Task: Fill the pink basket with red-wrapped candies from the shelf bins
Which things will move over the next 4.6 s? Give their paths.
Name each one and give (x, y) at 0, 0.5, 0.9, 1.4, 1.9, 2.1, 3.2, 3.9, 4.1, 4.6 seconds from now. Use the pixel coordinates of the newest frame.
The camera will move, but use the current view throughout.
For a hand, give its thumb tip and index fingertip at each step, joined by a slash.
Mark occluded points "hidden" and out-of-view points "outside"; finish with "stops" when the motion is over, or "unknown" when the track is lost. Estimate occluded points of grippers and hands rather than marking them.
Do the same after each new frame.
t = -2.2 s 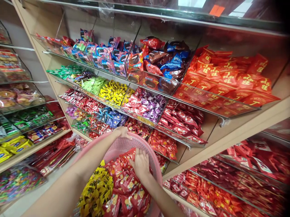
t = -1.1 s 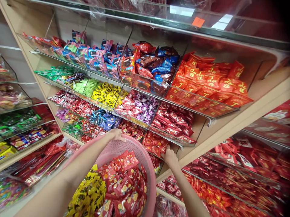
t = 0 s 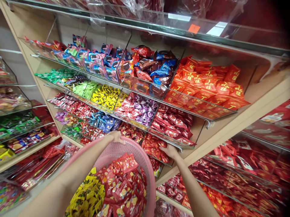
pink plastic basket: (110, 183) (110, 183) (110, 183) (109, 188) stops
handful of red-wrapped candies: hidden hidden (156, 145) (158, 148) (128, 159) (115, 163) (102, 174) stops
right hand: (160, 147)/(162, 142) (157, 140)/(160, 142) (154, 143)/(158, 142) (155, 145)/(159, 144) unknown

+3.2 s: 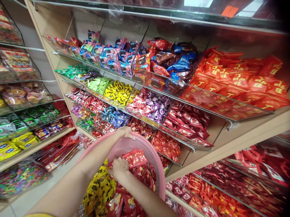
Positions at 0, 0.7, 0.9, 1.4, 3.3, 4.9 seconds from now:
pink plastic basket: (121, 180) (120, 179) (120, 179) (120, 179) (120, 173) (120, 171)
right hand: (110, 170)/(115, 160) (111, 178)/(112, 162) (114, 172)/(113, 162) (116, 172)/(117, 158) (171, 155)/(173, 147) unknown

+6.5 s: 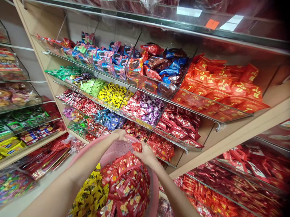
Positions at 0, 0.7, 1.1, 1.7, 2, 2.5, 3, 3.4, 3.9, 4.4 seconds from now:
handful of red-wrapped candies: (137, 147) (132, 147) (140, 142) (137, 156) (136, 156) (134, 157) (137, 158) stops
right hand: (135, 152)/(140, 145) (130, 151)/(135, 143) (137, 146)/(141, 138) (136, 160)/(140, 153) (134, 159)/(139, 151) (126, 161)/(131, 151) (152, 144)/(156, 141) (148, 144)/(151, 140) (154, 144)/(154, 140) (150, 144)/(158, 144)

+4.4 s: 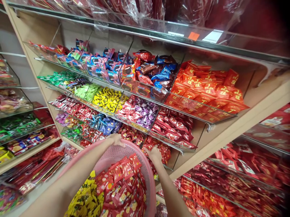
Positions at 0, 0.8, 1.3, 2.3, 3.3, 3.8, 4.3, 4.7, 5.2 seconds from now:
pink plastic basket: (110, 184) (110, 183) (110, 183) (110, 186) (110, 193) stops
handful of red-wrapped candies: hidden hidden (153, 144) (155, 146) (99, 179) (98, 186) stops
right hand: (146, 148)/(155, 147) (156, 140)/(159, 137) (150, 139)/(152, 137) (153, 148)/(158, 145) (98, 190)/(105, 173) (115, 171)/(121, 163) (115, 178)/(121, 167) (104, 178)/(112, 170) (108, 176)/(115, 168)

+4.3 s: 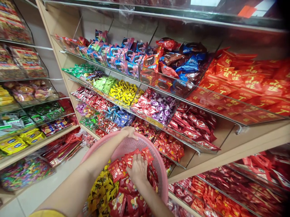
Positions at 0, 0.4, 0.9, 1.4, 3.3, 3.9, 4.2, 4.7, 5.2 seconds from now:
pink plastic basket: (124, 179) (125, 179) (124, 179) (124, 178) (124, 170) (124, 169) (125, 169) (124, 171) (123, 172)
right hand: (129, 166)/(134, 157) (120, 164)/(126, 159) (123, 163)/(129, 157) (140, 158)/(145, 154) (163, 139)/(166, 135) (162, 138)/(165, 134) (164, 136)/(167, 134) (161, 144)/(167, 142) (161, 144)/(167, 141)

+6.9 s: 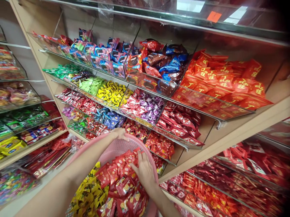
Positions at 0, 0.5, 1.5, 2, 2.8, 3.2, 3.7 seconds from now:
right hand: (132, 163)/(138, 152) (106, 170)/(116, 155) (134, 159)/(133, 163) (129, 154)/(127, 157) (133, 166)/(137, 156) (163, 144)/(168, 142) (161, 148)/(167, 142)

